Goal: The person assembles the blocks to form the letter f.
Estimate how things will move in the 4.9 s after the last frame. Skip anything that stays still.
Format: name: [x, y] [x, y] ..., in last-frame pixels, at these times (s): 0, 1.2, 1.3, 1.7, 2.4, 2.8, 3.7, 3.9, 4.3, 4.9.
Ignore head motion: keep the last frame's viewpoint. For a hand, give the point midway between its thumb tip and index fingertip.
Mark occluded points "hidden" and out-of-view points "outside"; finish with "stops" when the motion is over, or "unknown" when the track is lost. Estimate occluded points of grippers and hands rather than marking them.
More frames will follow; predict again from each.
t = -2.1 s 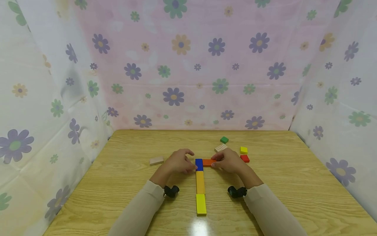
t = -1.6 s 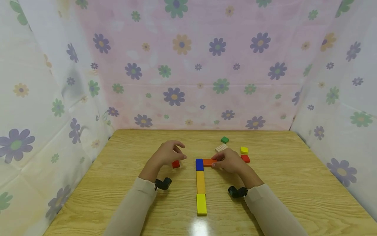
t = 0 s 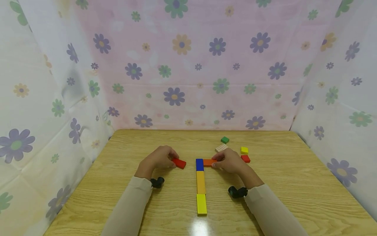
long red rectangular block: [179, 163] [186, 162] [186, 162] [188, 162] stops
left hand: [180, 164] [187, 164] [187, 164] [189, 164] stops

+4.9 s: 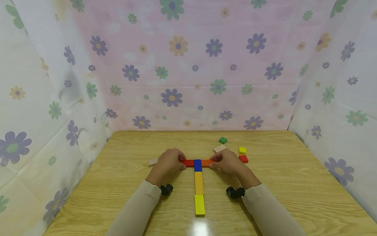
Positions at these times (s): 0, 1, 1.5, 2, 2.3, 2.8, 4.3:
right hand: [214, 164] [213, 164] [213, 164] [213, 164] [213, 164] [213, 162] [222, 148]

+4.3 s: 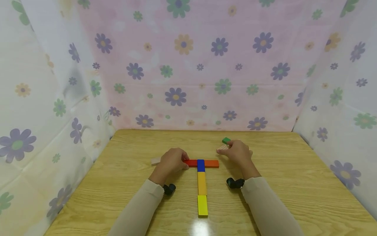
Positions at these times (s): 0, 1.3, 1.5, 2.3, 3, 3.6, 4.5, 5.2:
plain wooden block with striped grain: [223, 149] [223, 148] [223, 148] [214, 143] [206, 144] [202, 147] [202, 152] [202, 152]
right hand: [225, 148] [227, 149] [227, 149] [217, 144] [210, 145] [206, 148] [204, 152] [205, 152]

